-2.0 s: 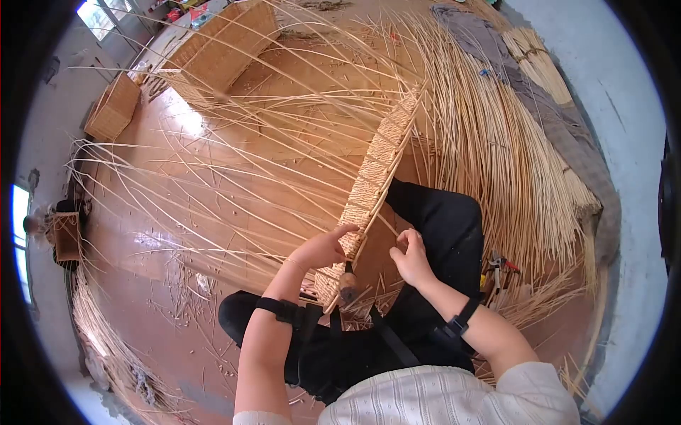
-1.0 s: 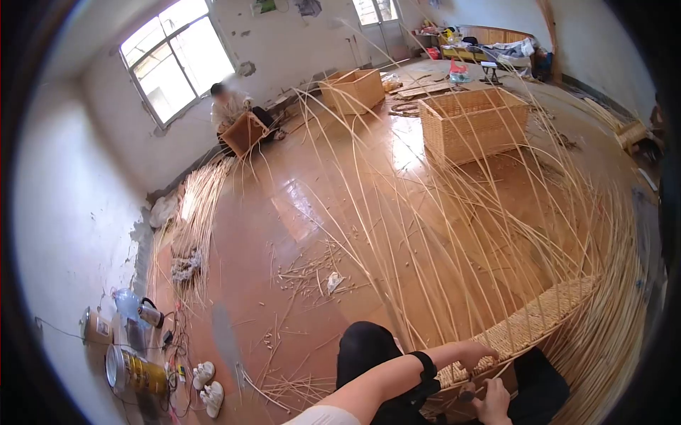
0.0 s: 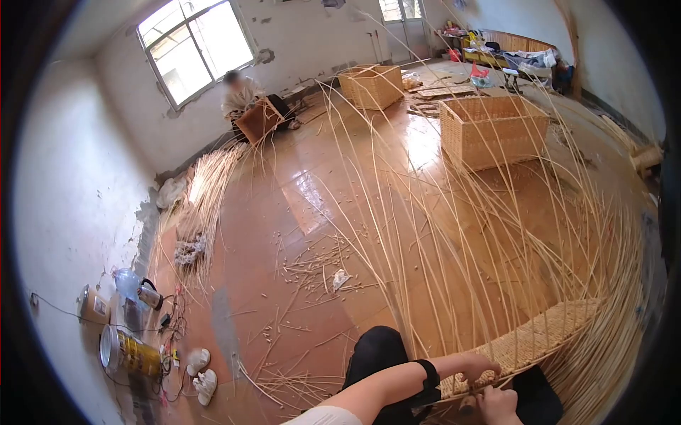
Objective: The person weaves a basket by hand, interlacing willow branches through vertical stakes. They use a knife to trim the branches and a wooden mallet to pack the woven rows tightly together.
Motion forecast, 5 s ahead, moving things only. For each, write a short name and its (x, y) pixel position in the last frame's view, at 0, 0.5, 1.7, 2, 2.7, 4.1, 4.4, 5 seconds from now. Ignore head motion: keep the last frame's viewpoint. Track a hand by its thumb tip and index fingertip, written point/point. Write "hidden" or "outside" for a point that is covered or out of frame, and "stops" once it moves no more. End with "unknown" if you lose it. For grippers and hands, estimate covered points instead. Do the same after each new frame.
woven willow basket panel with long stakes: (527, 342) (522, 342) (518, 345) (515, 347) (515, 346) (528, 347) (516, 350) (516, 350)
wooden mallet with dark handle: (468, 404) (468, 404) (468, 404) (468, 404) (469, 409) outside (542, 394) (527, 395)
left hand: (466, 382)/(495, 376) (466, 384)/(494, 374) (494, 385)/(495, 372) (493, 382)/(495, 371) (486, 385)/(497, 370) (464, 388)/(478, 372) (518, 393)/(534, 376) outside
right hand: (482, 394)/(490, 395) (475, 391)/(483, 390) (480, 387)/(497, 369) (481, 385)/(496, 370) (476, 385)/(475, 389) (537, 413)/(530, 419) (534, 396)/(523, 397) (518, 400)/(512, 400)

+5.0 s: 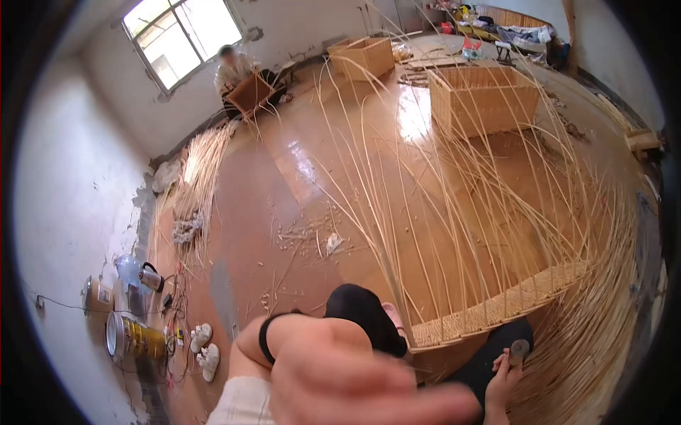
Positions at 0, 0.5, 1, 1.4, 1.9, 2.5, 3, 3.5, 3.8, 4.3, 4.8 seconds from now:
woven willow basket panel with long stakes: (502, 306) (502, 306) (502, 306) (510, 304) (501, 303) (482, 294) (488, 292) (494, 289) (488, 288) (498, 289) (496, 288)
wooden mallet with dark handle: (517, 352) (502, 352) (501, 348) (478, 361) (433, 335) (425, 322) (425, 316) (426, 315) (424, 314) (452, 319) (446, 315)
left hand: (438, 409)/outside (369, 324)/(375, 319) (373, 319)/(377, 316) (437, 348)/(448, 330) (420, 331)/(427, 313) (406, 317)/(409, 299) (408, 315)/(408, 295) (410, 314)/(409, 306) (406, 311)/(405, 306) (431, 311)/(433, 297) (443, 295)/(447, 278)
right hand: (507, 355)/(501, 355) (513, 339)/(516, 332) (513, 333)/(513, 329) (487, 344)/(497, 327) (445, 326)/(450, 313) (432, 308)/(430, 293) (439, 304)/(432, 291) (440, 303)/(438, 299) (438, 300)/(437, 300) (465, 306)/(463, 290) (459, 301)/(459, 293)

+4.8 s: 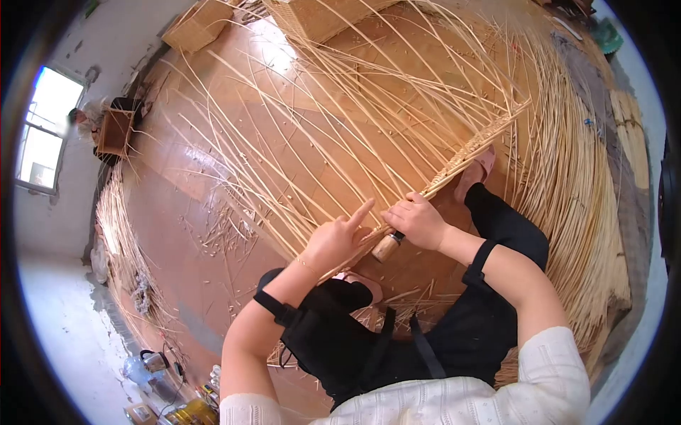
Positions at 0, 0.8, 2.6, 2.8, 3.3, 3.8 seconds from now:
woven willow basket panel with long stakes: (434, 183) (410, 202) (383, 212) (383, 214) (389, 208) (400, 204)
wooden mallet with dark handle: (389, 244) (409, 238) (363, 266) (453, 298) (495, 358) (381, 254)
left hand: (368, 232)/(361, 207) (322, 239)/(306, 211) (318, 239)/(308, 207) (318, 239)/(308, 208) (318, 238)/(307, 202) (319, 239)/(307, 199)
right hand: (393, 225)/(388, 215) (387, 244)/(391, 235) (386, 291)/(385, 306) (383, 330)/(380, 340) (402, 297)/(407, 310) (401, 282)/(405, 302)

